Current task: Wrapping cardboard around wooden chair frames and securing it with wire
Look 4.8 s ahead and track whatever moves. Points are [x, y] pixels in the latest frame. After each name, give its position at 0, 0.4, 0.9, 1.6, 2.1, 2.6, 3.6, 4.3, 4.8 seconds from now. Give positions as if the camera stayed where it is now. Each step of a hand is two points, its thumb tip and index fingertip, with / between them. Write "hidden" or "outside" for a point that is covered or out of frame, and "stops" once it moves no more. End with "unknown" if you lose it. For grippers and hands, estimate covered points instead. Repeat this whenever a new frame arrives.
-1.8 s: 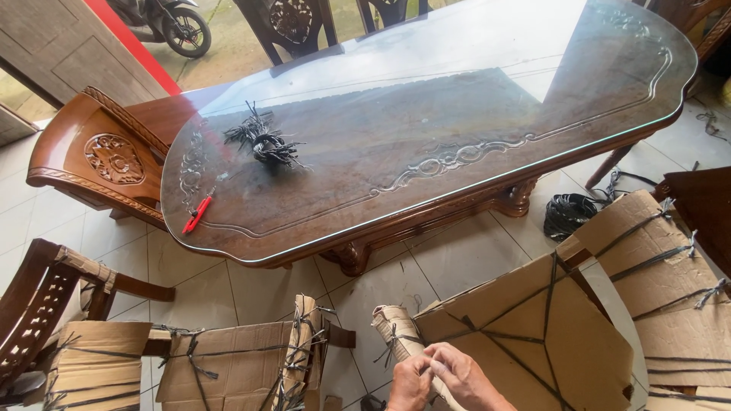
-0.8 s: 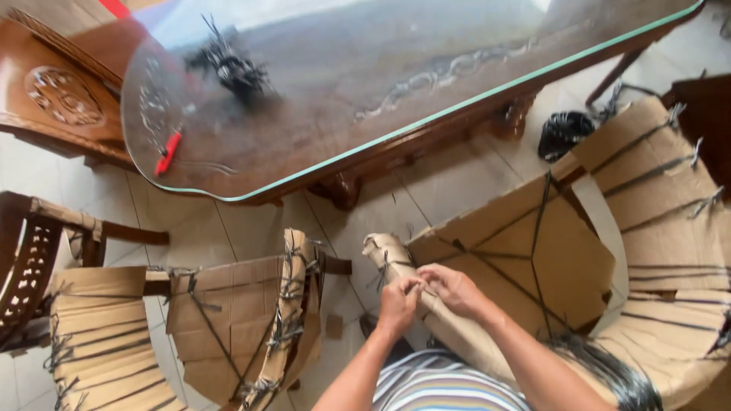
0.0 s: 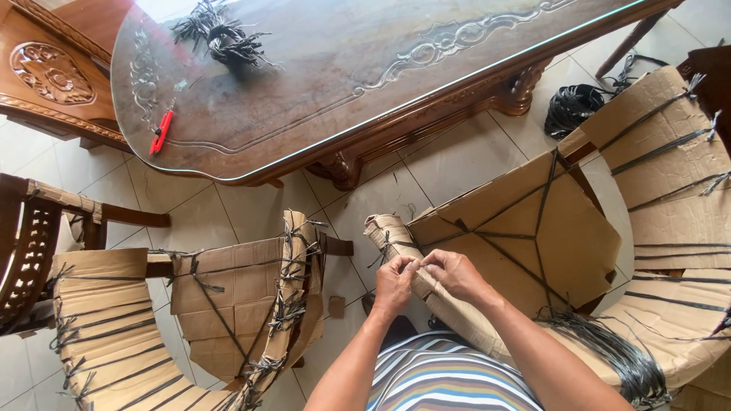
left hand: [417, 262]/[419, 262] [407, 257]/[409, 258] [415, 266]/[416, 270] [407, 259]/[409, 261] [415, 264]/[419, 262] [410, 258]/[414, 265] [417, 277]/[414, 278] [406, 272]/[410, 280] [419, 274]/[417, 270]
right hand: [429, 273]/[423, 267] [431, 249]/[426, 258] [423, 247]/[419, 256] [414, 271]/[412, 270] [415, 261]/[415, 261] [419, 265]/[417, 251] [419, 269]/[416, 274] [441, 270]/[440, 277] [425, 256]/[419, 262]

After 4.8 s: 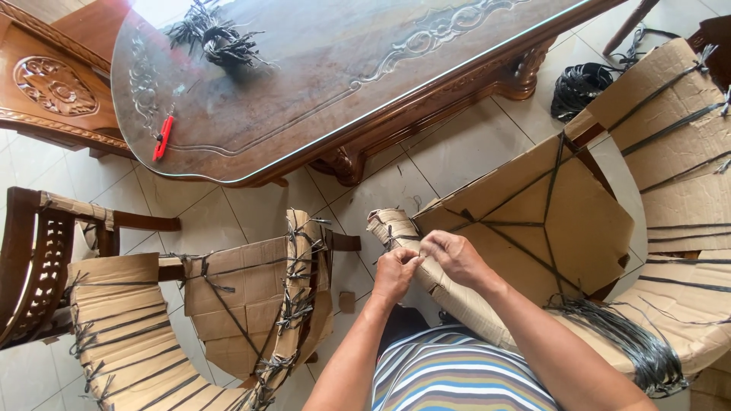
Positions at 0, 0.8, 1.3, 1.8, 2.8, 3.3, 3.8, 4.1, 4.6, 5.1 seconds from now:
black plastic tie string: [420, 256] [409, 249] [409, 246] [409, 252] [413, 252] [415, 249] [416, 255] [414, 258] [406, 251] [406, 251]
left hand: [422, 263]/[420, 259] [407, 251]/[403, 243] [410, 258]/[402, 238] [409, 264]/[403, 238] [415, 257]/[412, 260] [412, 258]/[411, 261] [410, 261]/[407, 260] [401, 265]/[397, 262] [367, 343]/[366, 345] [386, 318]/[385, 320]
right hand: [427, 245]/[421, 251] [413, 258]/[414, 257] [414, 255]/[413, 251] [413, 258]/[411, 254] [417, 256]/[416, 260] [418, 252]/[415, 259] [425, 251]/[424, 254] [434, 252]/[432, 247] [446, 279]/[441, 274] [496, 293]/[489, 292]

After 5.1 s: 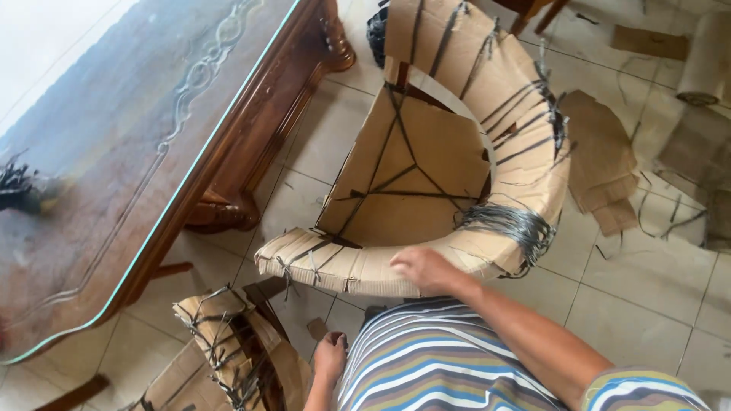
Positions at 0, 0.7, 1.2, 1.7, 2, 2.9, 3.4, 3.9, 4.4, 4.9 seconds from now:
black plastic tie string: hidden [537, 226] [521, 205] [418, 287] [353, 344] [364, 271] [363, 289] [358, 302] [346, 287] [332, 282]
left hand: [341, 337]/[344, 339] [323, 389]/[328, 389] outside [322, 356]/[346, 346] [319, 306]/[350, 289] [352, 283]/[375, 305] [365, 305]/[362, 271] [326, 324]/[336, 318] [250, 385]/[273, 388] outside/[237, 410]
right hand: [397, 265]/[396, 265] [539, 207]/[549, 211] [535, 163]/[533, 167] [423, 222]/[412, 226] [384, 354]/[367, 355] [362, 266]/[348, 237] [370, 297]/[380, 309] [386, 290]/[393, 298] [419, 192]/[424, 208] [419, 156]/[430, 174]

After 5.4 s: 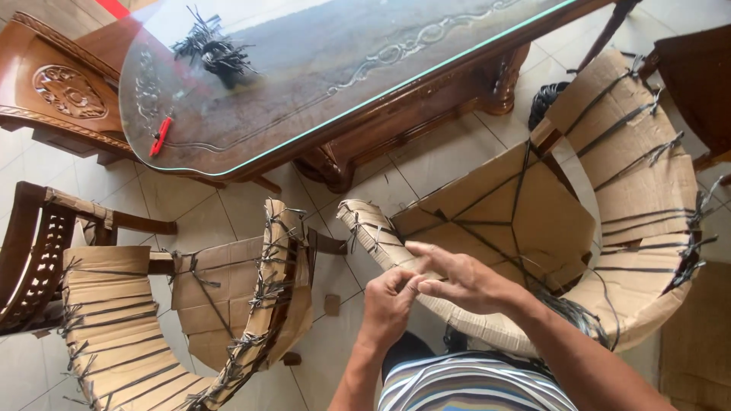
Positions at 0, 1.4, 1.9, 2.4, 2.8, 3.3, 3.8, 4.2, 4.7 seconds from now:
black plastic tie string: [418, 277] [400, 248] [409, 243] [407, 260] [405, 273] [398, 279] [405, 278] [411, 290] [429, 285]
left hand: [420, 279]/[419, 281] [370, 291]/[369, 286] [389, 278]/[389, 278] [393, 285]/[400, 291] [393, 270]/[410, 280] [384, 276]/[400, 281] [391, 281]/[392, 294] [397, 289]/[395, 292] [428, 281]/[427, 278]
right hand: [424, 281]/[412, 246] [401, 250]/[400, 254] [413, 230]/[412, 232] [433, 274]/[433, 281] [425, 270]/[430, 275] [428, 264]/[440, 268] [419, 266]/[426, 276] [426, 292]/[432, 297] [424, 297]/[424, 303]

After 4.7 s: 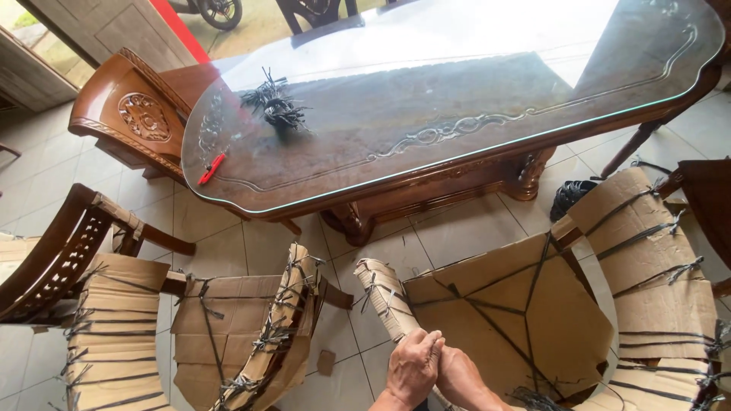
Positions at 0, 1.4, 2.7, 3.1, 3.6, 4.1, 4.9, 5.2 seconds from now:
black plastic tie string: [440, 345] [432, 351] [437, 353] [426, 349] [419, 354] [415, 347] [424, 345] [422, 353]
left hand: [440, 339]/[439, 336] [429, 354]/[435, 357] [426, 348]/[425, 361] [424, 350]/[426, 361] [412, 341]/[415, 352] [406, 328]/[405, 336] [423, 353]/[418, 357] [414, 365]/[415, 365]
right hand: [433, 358]/[431, 365] [439, 355]/[440, 347] [450, 348]/[454, 358] [436, 363]/[426, 339] [423, 366]/[421, 355] [425, 358]/[419, 357] [424, 351]/[424, 355] [424, 356]/[425, 357]

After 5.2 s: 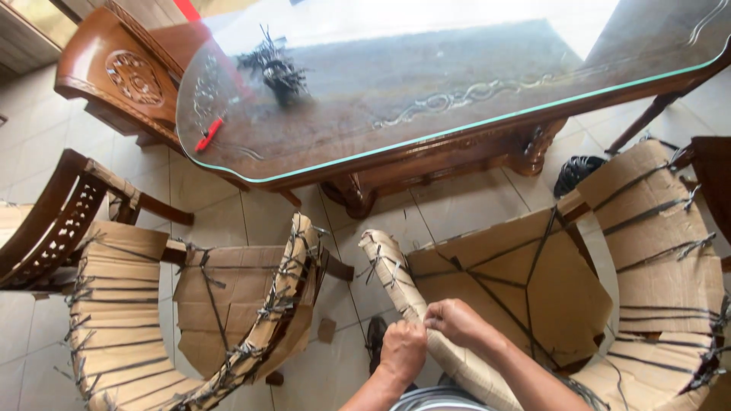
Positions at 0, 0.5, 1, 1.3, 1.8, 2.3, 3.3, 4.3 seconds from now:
black plastic tie string: [425, 324] [428, 331] [447, 324] [437, 327] [431, 320] [436, 325] [430, 321] [427, 321]
left hand: [416, 335]/[416, 335] [414, 348]/[412, 351] [432, 327]/[434, 332] [436, 334]/[437, 332] [436, 331]/[439, 335] [433, 326]/[434, 330] [428, 317]/[429, 319] [428, 329]/[417, 306]
right hand: [427, 327]/[428, 328] [441, 327]/[442, 333] [468, 317]/[469, 330] [443, 320]/[444, 332] [435, 322]/[428, 327] [441, 322]/[444, 332] [431, 327]/[434, 327] [437, 328]/[440, 327]

